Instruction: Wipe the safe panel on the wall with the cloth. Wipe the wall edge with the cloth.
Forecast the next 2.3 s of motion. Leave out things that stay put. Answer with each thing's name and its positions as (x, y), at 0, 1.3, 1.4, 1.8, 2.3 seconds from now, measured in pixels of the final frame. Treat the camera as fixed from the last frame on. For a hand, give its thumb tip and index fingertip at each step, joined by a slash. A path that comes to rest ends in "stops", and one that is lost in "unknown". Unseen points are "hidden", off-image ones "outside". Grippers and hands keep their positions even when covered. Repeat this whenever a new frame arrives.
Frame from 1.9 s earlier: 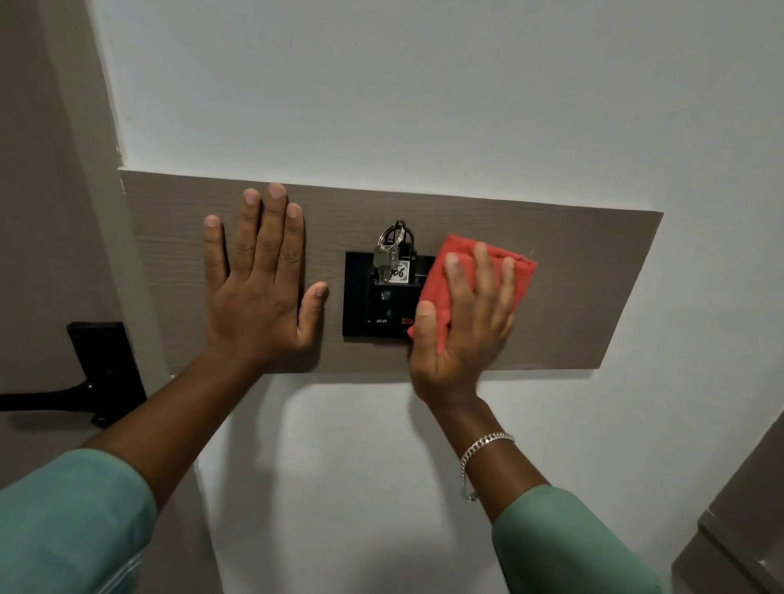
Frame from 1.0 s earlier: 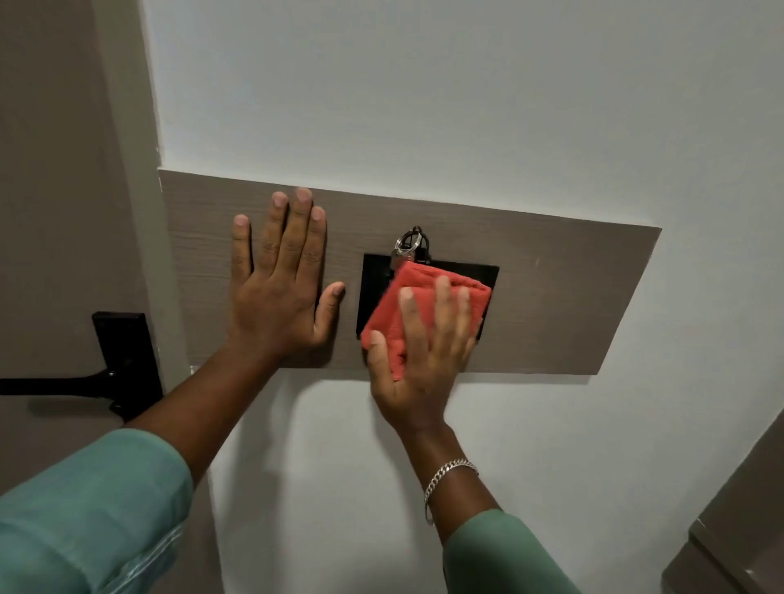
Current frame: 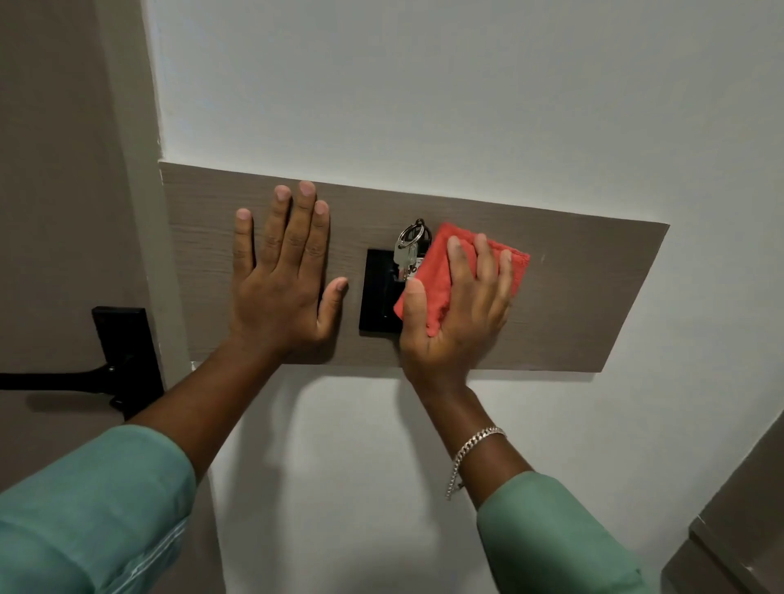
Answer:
red folded cloth: (459, 278) (467, 321) (476, 333) (631, 426) outside
left hand: (341, 270)/(313, 198) (468, 364)/(441, 326) (489, 369)/(465, 337) (622, 443)/(605, 418) outside
right hand: (412, 279)/(452, 240) (422, 390)/(457, 300) (458, 405)/(484, 311) (680, 507)/(662, 445) outside

